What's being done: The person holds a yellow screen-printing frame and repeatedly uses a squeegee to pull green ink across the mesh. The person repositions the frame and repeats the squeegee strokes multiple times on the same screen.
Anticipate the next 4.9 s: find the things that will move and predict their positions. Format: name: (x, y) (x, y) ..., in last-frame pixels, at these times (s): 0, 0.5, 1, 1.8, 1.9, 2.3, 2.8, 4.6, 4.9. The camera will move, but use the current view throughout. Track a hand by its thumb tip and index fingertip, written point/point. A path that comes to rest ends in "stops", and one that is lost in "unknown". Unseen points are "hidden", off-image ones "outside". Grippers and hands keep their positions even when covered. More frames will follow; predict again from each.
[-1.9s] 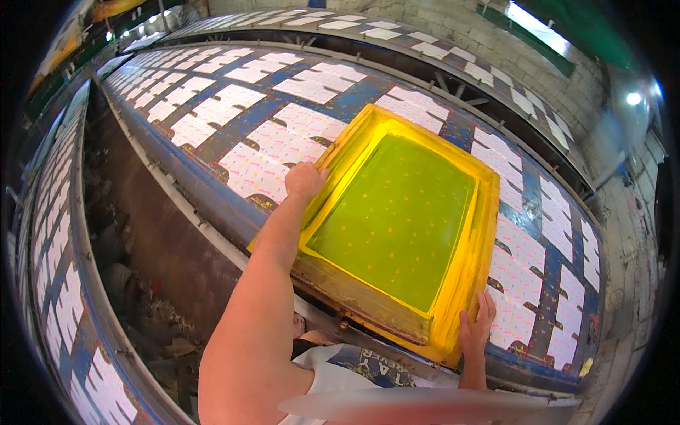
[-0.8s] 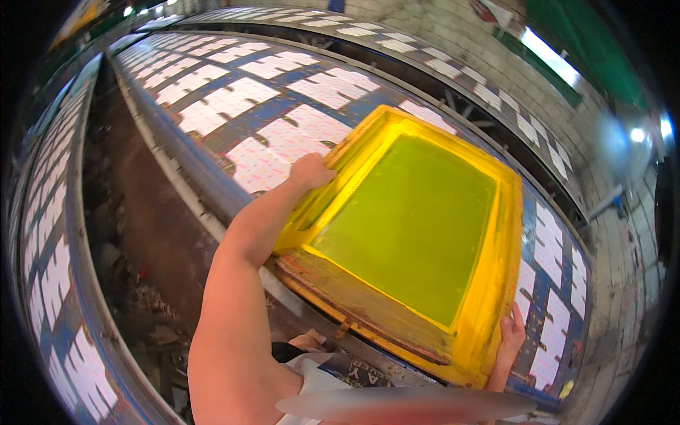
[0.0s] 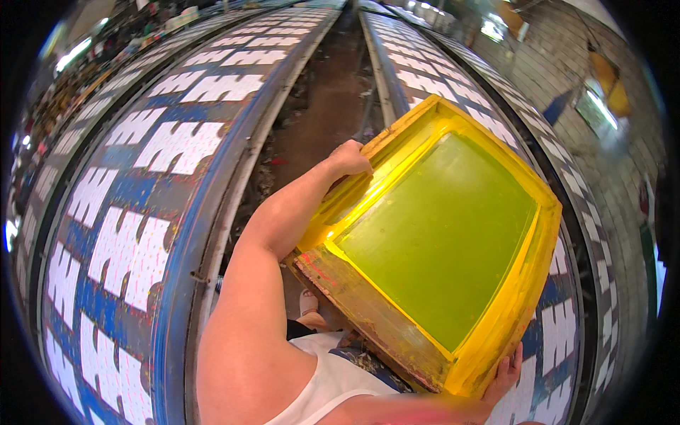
yellow screen-printing frame with green mesh: (438, 236) (320, 151) (281, 116) (307, 64) (309, 60) (322, 46) (333, 40) (341, 20) (342, 19)
wooden squeegee: (368, 312) (290, 255) (263, 202) (305, 106) (307, 100) (314, 74) (325, 62) (341, 30) (342, 29)
left hand: (371, 172)/(365, 158) (243, 138)/(241, 132) (196, 133)/(194, 128) (236, 78)/(234, 77) (241, 73)/(239, 72) (267, 53)/(265, 53) (286, 42)/(283, 42) (312, 20)/(309, 20) (314, 18)/(312, 19)
right hand: (507, 355)/(518, 341) (450, 231)/(455, 213) (380, 149)/(383, 143) (373, 81)/(378, 79) (371, 78)/(375, 75) (375, 62)/(378, 59) (377, 54)/(379, 52) (369, 28)/(369, 27) (368, 27)/(368, 26)

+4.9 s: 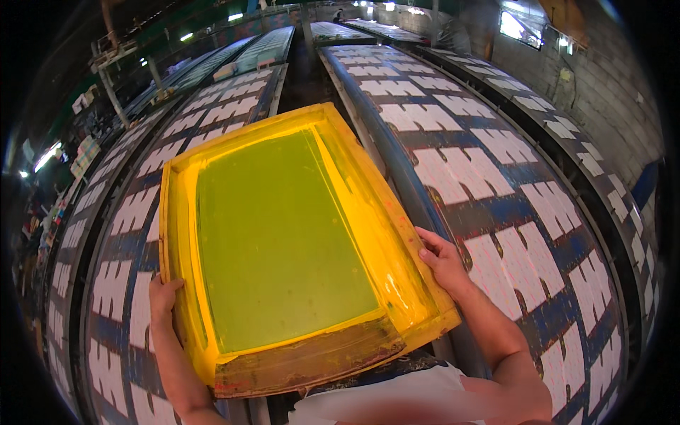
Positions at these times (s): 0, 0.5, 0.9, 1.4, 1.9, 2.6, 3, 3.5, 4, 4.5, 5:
yellow screen-printing frame with green mesh: (279, 240) (300, 150) (295, 113) (284, 98) (290, 84) (268, 88) (265, 85) (261, 75) (266, 74) (272, 69) (274, 65)
wooden squeegee: (310, 359) (299, 236) (297, 167) (291, 132) (290, 111) (288, 101) (290, 91) (286, 81) (290, 77) (294, 73) (296, 68)
left hand: (179, 281)/(176, 274) (215, 173)/(213, 170) (224, 136)/(218, 137) (225, 122)/(221, 124) (238, 101)/(235, 103) (221, 113)/(215, 116) (227, 111)/(221, 114) (225, 94)/(220, 97) (233, 91)/(227, 94) (245, 84)/(238, 87) (249, 76)/(243, 78)
right hand: (418, 252)/(415, 229) (401, 176)/(402, 163) (371, 122)/(370, 115) (342, 96)/(341, 93) (337, 84)/(338, 82) (308, 76)/(305, 75) (302, 72)/(299, 71) (295, 65)/(291, 65) (298, 64)/(294, 64) (301, 61)/(298, 62) (302, 58)/(299, 59)

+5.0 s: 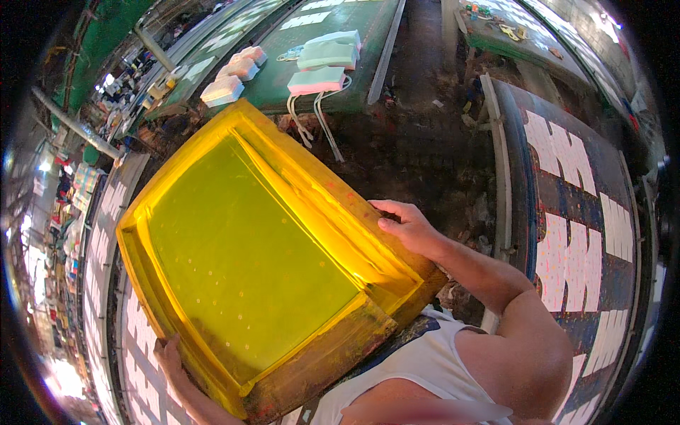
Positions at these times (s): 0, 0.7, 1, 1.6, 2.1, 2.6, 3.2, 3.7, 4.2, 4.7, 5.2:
yellow screen-printing frame with green mesh: (244, 255) (256, 232) (269, 217) (287, 155) (256, 156) (210, 158) (171, 151) (150, 167) (139, 183) (140, 192) (153, 195)
wooden squeegee: (321, 360) (336, 318) (370, 278) (383, 198) (347, 173) (284, 160) (220, 145) (191, 154) (176, 156) (170, 152) (169, 156)
left hand: (175, 337)/(168, 333) (204, 333)/(197, 330) (221, 338)/(216, 339) (244, 261)/(238, 267) (234, 242)/(228, 255) (196, 237)/(194, 248) (155, 213)/(152, 224) (149, 219)/(148, 229) (141, 219)/(142, 230) (159, 205)/(160, 214) (200, 165)/(206, 170)
right hand: (377, 222)/(367, 205) (363, 179)/(352, 166) (360, 143)/(348, 138) (374, 92)/(361, 89) (329, 77)/(318, 76) (274, 85)/(266, 87) (219, 95)/(214, 97) (181, 108)/(176, 112) (156, 131)/(152, 136) (138, 164)/(136, 171) (130, 199)/(128, 207)

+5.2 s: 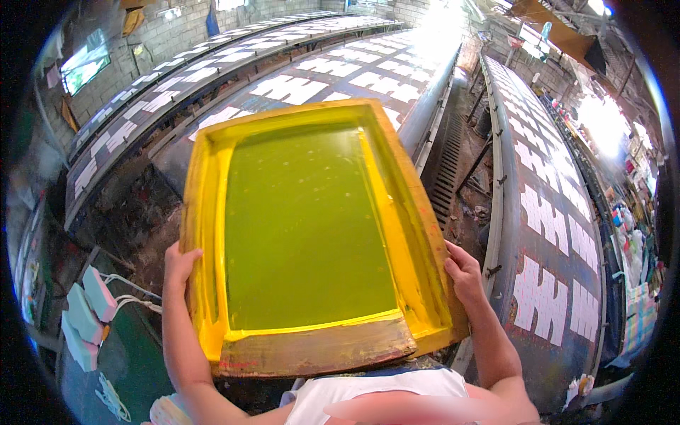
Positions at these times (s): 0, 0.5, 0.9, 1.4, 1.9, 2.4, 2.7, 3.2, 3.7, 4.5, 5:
yellow screen-printing frame with green mesh: (304, 225) (230, 231) (236, 211) (282, 181) (292, 178) (294, 181) (296, 186) (297, 187) (298, 190) (302, 183) (303, 188)
wooden squeegee: (317, 350) (302, 329) (330, 262) (362, 212) (369, 206) (369, 207) (370, 211) (369, 210) (370, 211) (373, 204) (373, 206)
left hand: (199, 251)/(195, 240) (141, 320)/(134, 313) (165, 319)/(152, 320) (235, 259)/(222, 260) (247, 252)/(234, 254) (252, 251)/(239, 253) (254, 256)/(241, 260) (236, 243)/(216, 243) (231, 246)/(206, 244) (226, 252)/(201, 250) (227, 253)/(201, 249)
right hand: (444, 261)/(440, 241) (351, 205)/(342, 189) (329, 177)/(318, 157) (366, 152)/(355, 139) (373, 148)/(361, 137) (375, 148)/(364, 137) (378, 149)/(369, 139) (400, 152)/(396, 147) (402, 154)/(399, 147) (407, 149)/(403, 145) (406, 149)/(403, 147)

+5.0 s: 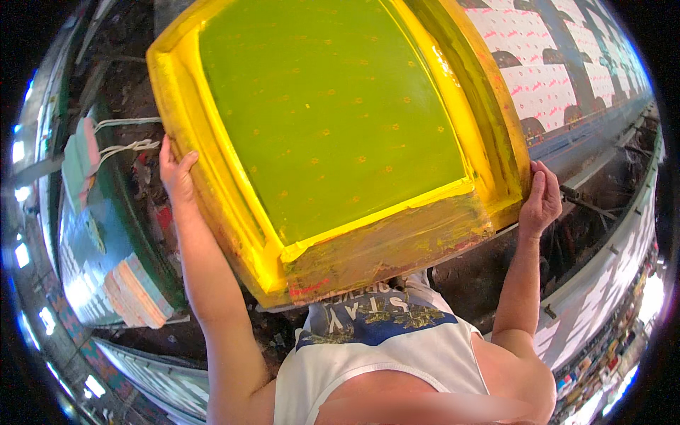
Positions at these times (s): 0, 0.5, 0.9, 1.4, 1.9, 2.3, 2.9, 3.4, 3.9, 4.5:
yellow screen-printing frame with green mesh: (327, 113) (335, 92) (337, 86) (337, 87) (330, 94) (328, 96) (325, 95) (327, 89) (328, 92) (335, 87)
wooden squeegee: (391, 249) (374, 255) (374, 255) (374, 255) (391, 248) (389, 246) (381, 249) (372, 240) (392, 234) (396, 244)
left hand: (194, 152)/(171, 132) (204, 136)/(182, 120) (214, 126)/(193, 109) (207, 134)/(187, 117) (195, 156)/(184, 149) (216, 217)/(208, 209) (215, 187)/(181, 188) (215, 155)/(201, 168) (216, 150)/(202, 162) (207, 128)/(190, 140)
right hand: (538, 173)/(537, 163) (458, 239)/(454, 229) (420, 289)/(414, 275) (456, 268)/(437, 255) (512, 132)/(513, 97) (496, 96)/(491, 68) (468, 212)/(471, 208) (418, 246)/(389, 235) (409, 233)/(386, 223) (402, 252)/(380, 235)

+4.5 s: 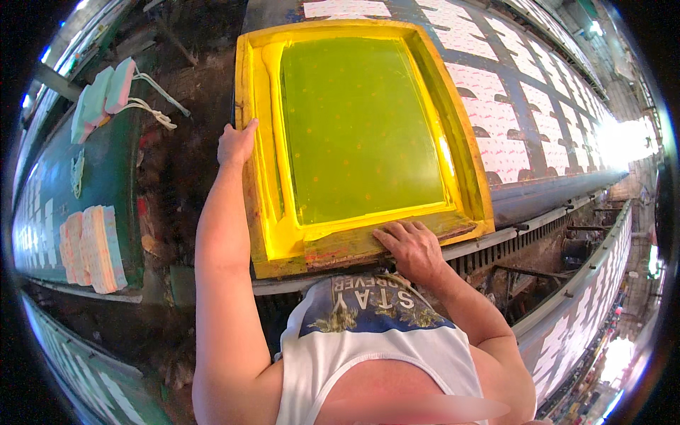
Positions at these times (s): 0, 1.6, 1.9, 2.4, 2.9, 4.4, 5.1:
yellow screen-printing frame with green mesh: (359, 130) (352, 136) (356, 140) (358, 134) (358, 125) (372, 118) (457, 112)
wooden squeegee: (391, 240) (343, 38) (348, 51) (375, 166) (384, 233) (382, 240) (470, 216)
left hand: (255, 120)/(229, 126) (248, 139)/(229, 140) (245, 136)/(222, 135) (249, 126)/(232, 121) (248, 130)/(230, 134) (242, 150)/(235, 148) (342, 121)/(332, 116)
right hand: (395, 249)/(379, 232) (348, 37)/(334, 30) (351, 51)/(341, 45) (382, 165)/(367, 161) (365, 252)/(372, 229) (471, 157)/(475, 129) (522, 155)/(525, 135)

